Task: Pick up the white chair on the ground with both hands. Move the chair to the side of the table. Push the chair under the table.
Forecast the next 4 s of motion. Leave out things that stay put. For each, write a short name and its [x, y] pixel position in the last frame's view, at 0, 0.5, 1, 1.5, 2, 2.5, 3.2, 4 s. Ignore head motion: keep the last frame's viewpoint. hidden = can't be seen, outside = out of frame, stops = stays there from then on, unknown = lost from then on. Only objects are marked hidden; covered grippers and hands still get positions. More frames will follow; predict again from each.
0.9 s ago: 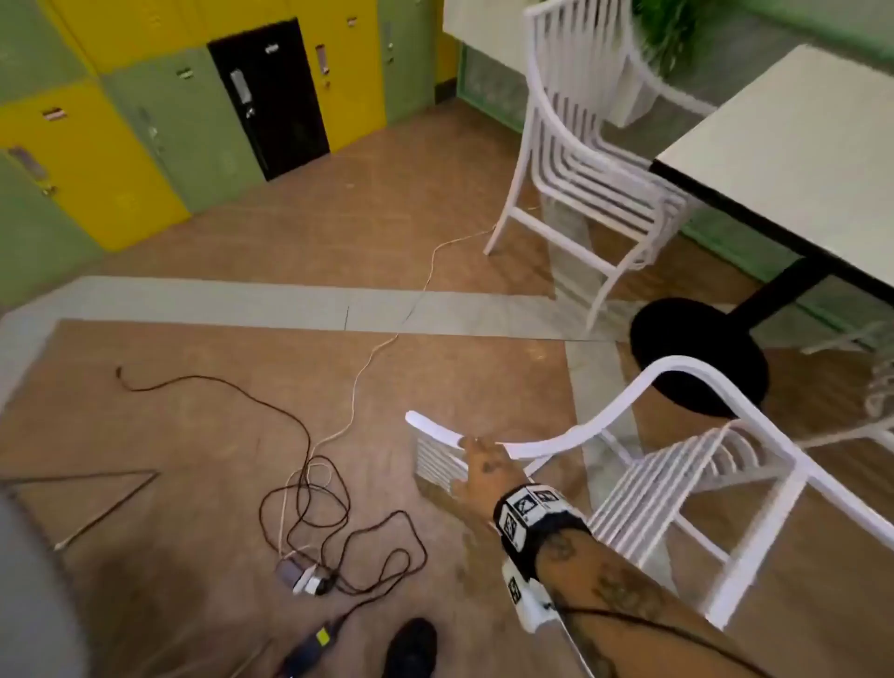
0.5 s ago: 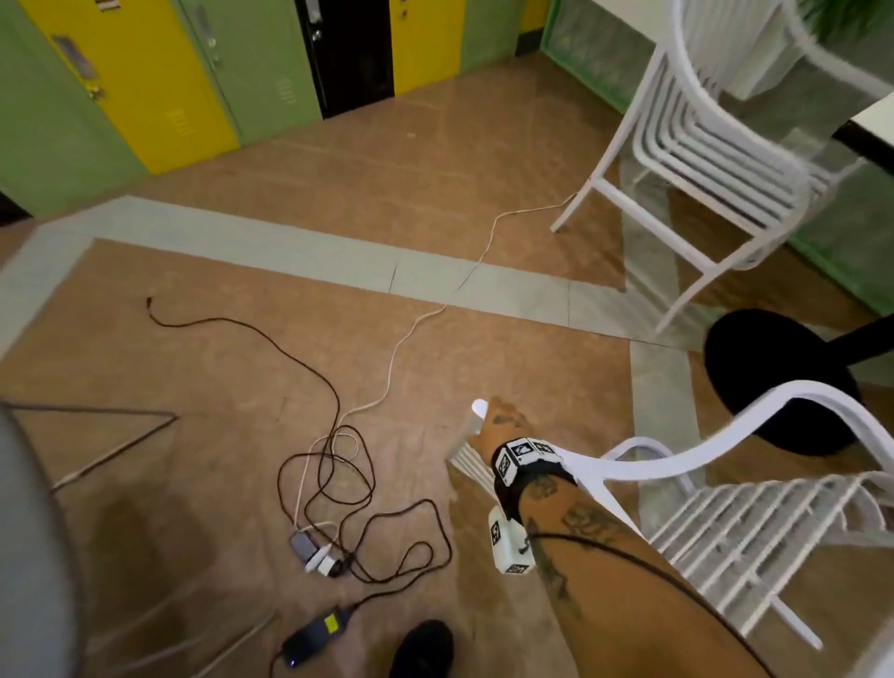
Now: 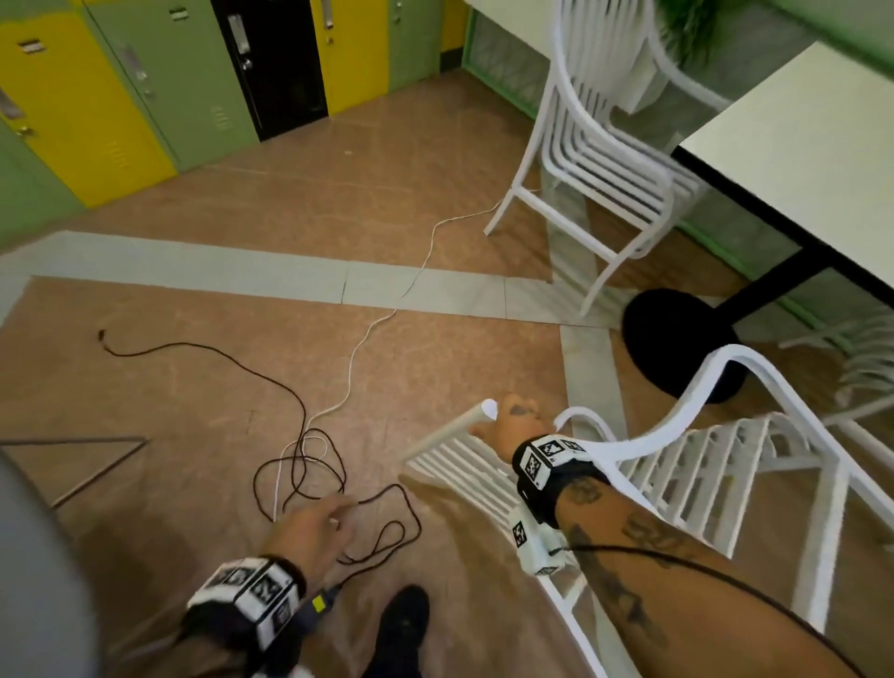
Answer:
white slatted armchair: hidden [865, 611] outside outside [883, 612] [796, 595] [819, 426] [846, 366]

